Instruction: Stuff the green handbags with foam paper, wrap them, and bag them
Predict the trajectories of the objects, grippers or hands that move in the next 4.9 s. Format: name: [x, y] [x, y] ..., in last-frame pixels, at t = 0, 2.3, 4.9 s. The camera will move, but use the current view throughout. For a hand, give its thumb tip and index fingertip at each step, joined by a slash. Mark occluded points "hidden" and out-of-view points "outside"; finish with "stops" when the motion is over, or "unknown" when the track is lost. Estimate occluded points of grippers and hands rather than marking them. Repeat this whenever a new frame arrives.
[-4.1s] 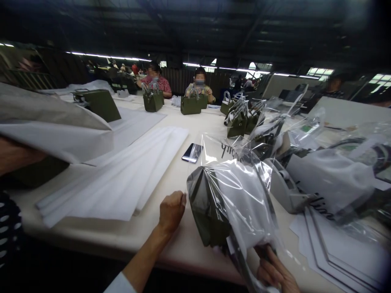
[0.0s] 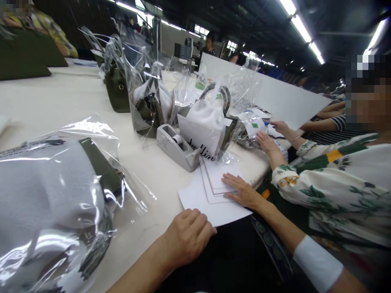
green handbag in clear plastic bag: [52, 208] [68, 198] outside
white cardboard sheet: [205, 208] outside outside
right hand: [225, 195]/[221, 180] outside unknown

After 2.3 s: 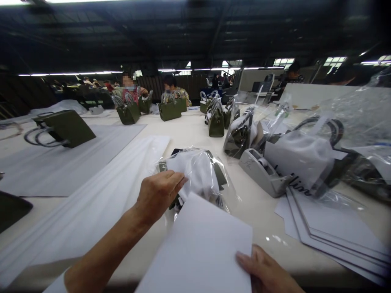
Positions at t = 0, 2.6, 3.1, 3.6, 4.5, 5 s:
green handbag in clear plastic bag: [195, 179] [191, 182] [191, 182] [192, 178] [189, 175] [190, 172]
white cardboard sheet: [199, 252] [190, 171] [190, 171] [191, 166] [191, 162] [191, 159]
white cardboard sheet with brown back: hidden hidden outside outside [226, 223] [205, 209]
left hand: [184, 181]/[181, 182] [346, 261]/[331, 232] [264, 243]/[258, 245] [206, 214]/[203, 209] [202, 200]/[197, 197] [202, 196]/[198, 191]

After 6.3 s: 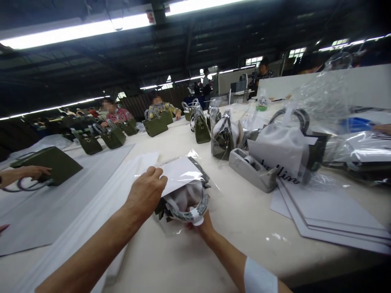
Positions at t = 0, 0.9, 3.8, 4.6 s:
green handbag in clear plastic bag: [180, 189] [170, 192] hidden [215, 208]
white cardboard sheet with brown back: hidden [170, 218] hidden [212, 246]
left hand: [159, 183]/[164, 186] [153, 143]/[146, 152] unknown

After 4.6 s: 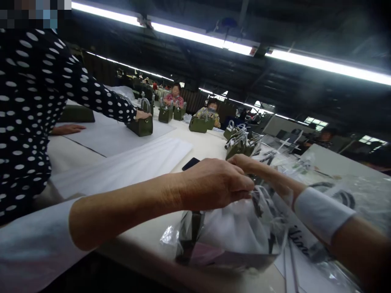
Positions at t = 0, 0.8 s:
green handbag in clear plastic bag: [229, 228] [208, 228]
white cardboard sheet with brown back: [226, 257] [189, 250]
left hand: [249, 196]/[239, 198] [225, 173]/[215, 176]
right hand: [229, 168]/[228, 169] [253, 183]/[249, 187]

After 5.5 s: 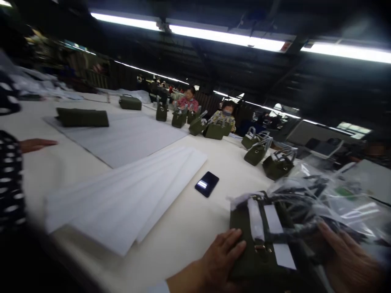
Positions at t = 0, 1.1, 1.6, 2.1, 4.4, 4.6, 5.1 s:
green handbag with wrapped handles: [269, 244] hidden hidden outside hidden hidden [200, 241]
white foam paper strip: [116, 183] [129, 173] [171, 145] [214, 231] [204, 207] [211, 204] [224, 175]
left hand: [245, 292]/[243, 244] [39, 209]/[47, 207] [184, 214]/[185, 209] outside [182, 197]/[179, 192] [202, 178]/[200, 176] [245, 158]/[220, 141]

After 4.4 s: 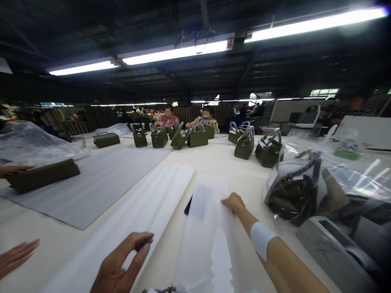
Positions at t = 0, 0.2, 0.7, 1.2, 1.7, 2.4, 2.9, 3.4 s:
white foam paper strip: [208, 232] [212, 226] [205, 196] [197, 219] [221, 268] outside outside outside
left hand: [147, 251]/[147, 242] [169, 212]/[171, 208] [204, 173]/[179, 156] [199, 212]/[190, 198] unknown
right hand: [225, 197]/[228, 198] [221, 188]/[221, 188] [206, 190]/[199, 186] [203, 241]/[193, 207] [244, 265]/[238, 269] [220, 279]/[220, 284] outside/[273, 279] outside

